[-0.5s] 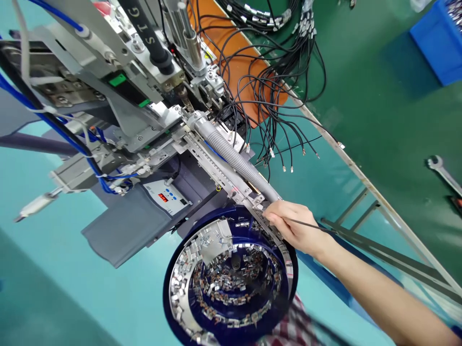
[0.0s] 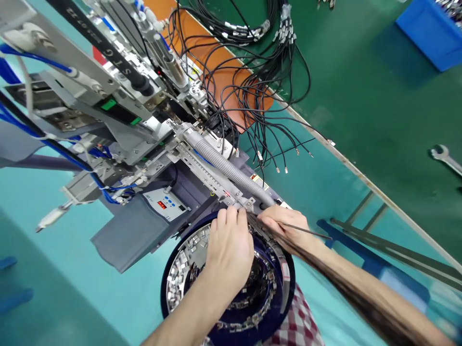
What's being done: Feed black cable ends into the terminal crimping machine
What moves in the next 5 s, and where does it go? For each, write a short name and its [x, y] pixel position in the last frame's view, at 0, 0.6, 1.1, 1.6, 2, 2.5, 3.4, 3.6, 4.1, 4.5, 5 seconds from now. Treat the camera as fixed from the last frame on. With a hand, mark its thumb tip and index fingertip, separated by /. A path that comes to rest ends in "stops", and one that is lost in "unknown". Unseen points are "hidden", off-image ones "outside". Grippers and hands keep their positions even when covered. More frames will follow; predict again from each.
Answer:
thin metal pick rod: [295, 227] [288, 217] [274, 216] [254, 193] [252, 200] [263, 212] [275, 204] [276, 215] [282, 217] [280, 198] [352, 208]
left hand: [243, 226]/[245, 210] [262, 233]/[256, 223] [267, 232]/[260, 227] [267, 231]/[255, 222] [265, 230]/[256, 218] [268, 232]/[255, 218] [264, 231]/[260, 217] [264, 231]/[262, 222] [265, 230]/[261, 222] [265, 229]/[256, 220] [266, 231]/[254, 223]
right hand: [265, 220]/[259, 222] [260, 211]/[251, 215] [252, 221]/[244, 217] [235, 198]/[238, 207] [254, 199]/[244, 197] [258, 212]/[249, 209] [244, 200]/[242, 212] [247, 209]/[243, 217] [250, 210]/[242, 212] [251, 198]/[246, 207] [328, 202]/[315, 206]

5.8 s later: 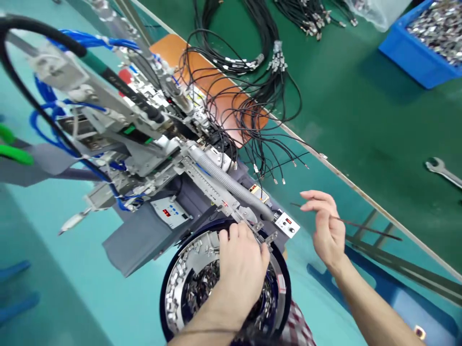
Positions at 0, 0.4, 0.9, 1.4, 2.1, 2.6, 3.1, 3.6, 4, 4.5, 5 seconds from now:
thin metal pick rod: [346, 222] [273, 217] [257, 207] [252, 208] [265, 220] [266, 219] [266, 218] [268, 225] [259, 209] [254, 204] [258, 217]
left hand: [261, 240]/[249, 228] [259, 240]/[251, 229] [258, 240]/[251, 230] [259, 241]/[250, 228] [260, 242]/[248, 227] [256, 237]/[247, 223] [255, 236]/[244, 219] [257, 239]/[249, 218] [258, 237]/[250, 217] [259, 237]/[250, 217] [260, 238]/[252, 224]
right hand: [321, 210]/[300, 208] [250, 211]/[241, 215] [237, 208]/[234, 215] [259, 221]/[247, 219] [254, 213]/[249, 216] [256, 212]/[251, 216] [255, 213]/[250, 216] [252, 214]/[240, 208] [236, 209]/[234, 219] [234, 204]/[237, 217] [251, 213]/[242, 217]

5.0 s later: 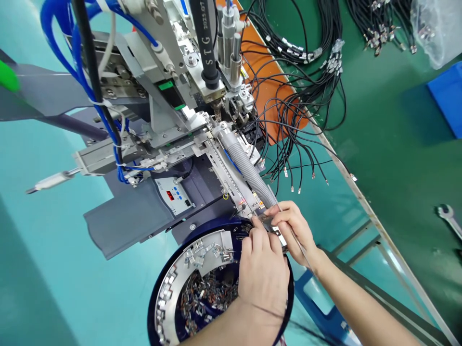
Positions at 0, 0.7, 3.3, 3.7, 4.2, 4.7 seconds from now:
thin metal pick rod: [291, 231] [294, 233] [286, 215] [268, 191] [273, 198] [313, 204]
left hand: [280, 251]/[271, 232] [279, 251]/[271, 236] [284, 237]/[291, 214] [286, 240]/[280, 218] [288, 238]/[288, 213] unknown
right hand: [281, 224]/[271, 226] [282, 225]/[272, 228] [253, 209]/[259, 223] [246, 189]/[257, 208] [248, 197]/[260, 216] [279, 196]/[279, 220]

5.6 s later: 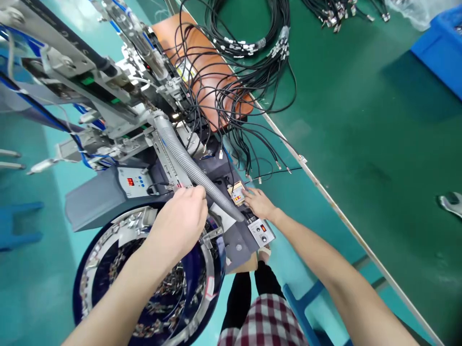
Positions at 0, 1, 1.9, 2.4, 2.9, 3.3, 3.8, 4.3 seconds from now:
thin metal pick rod: [250, 193] [257, 196] [238, 144] [238, 158] [205, 186] [222, 192] [238, 179] [213, 167]
left hand: [204, 200]/[204, 207] [206, 205]/[209, 204] [215, 220]/[214, 206] [230, 248]/[223, 235] [190, 273]/[207, 260] [54, 247]/[75, 232] [156, 192]/[161, 205] [155, 192]/[160, 204]
right hand: [245, 203]/[244, 203] [258, 205]/[255, 205] [227, 126]/[227, 163] [223, 149]/[232, 178] [193, 187]/[201, 203] [212, 191]/[215, 207] [229, 179]/[226, 196] [200, 157]/[198, 183]

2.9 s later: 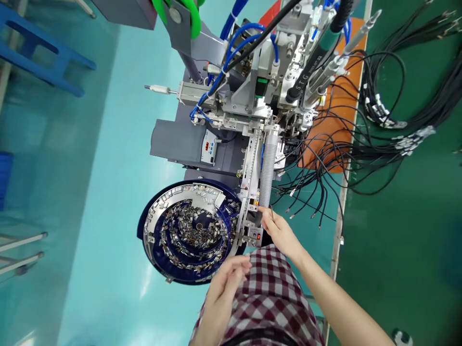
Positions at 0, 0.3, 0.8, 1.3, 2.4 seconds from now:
thin metal pick rod: [269, 213] [275, 225] [294, 228] [300, 229] [278, 219]
left hand: [239, 274]/[248, 270] [180, 204]/[185, 192] [228, 181]/[221, 188] stops
right hand: [263, 210]/[255, 218] [271, 221]/[260, 226] [290, 224]/[276, 230] [297, 215]/[276, 221] [267, 208]/[257, 209]

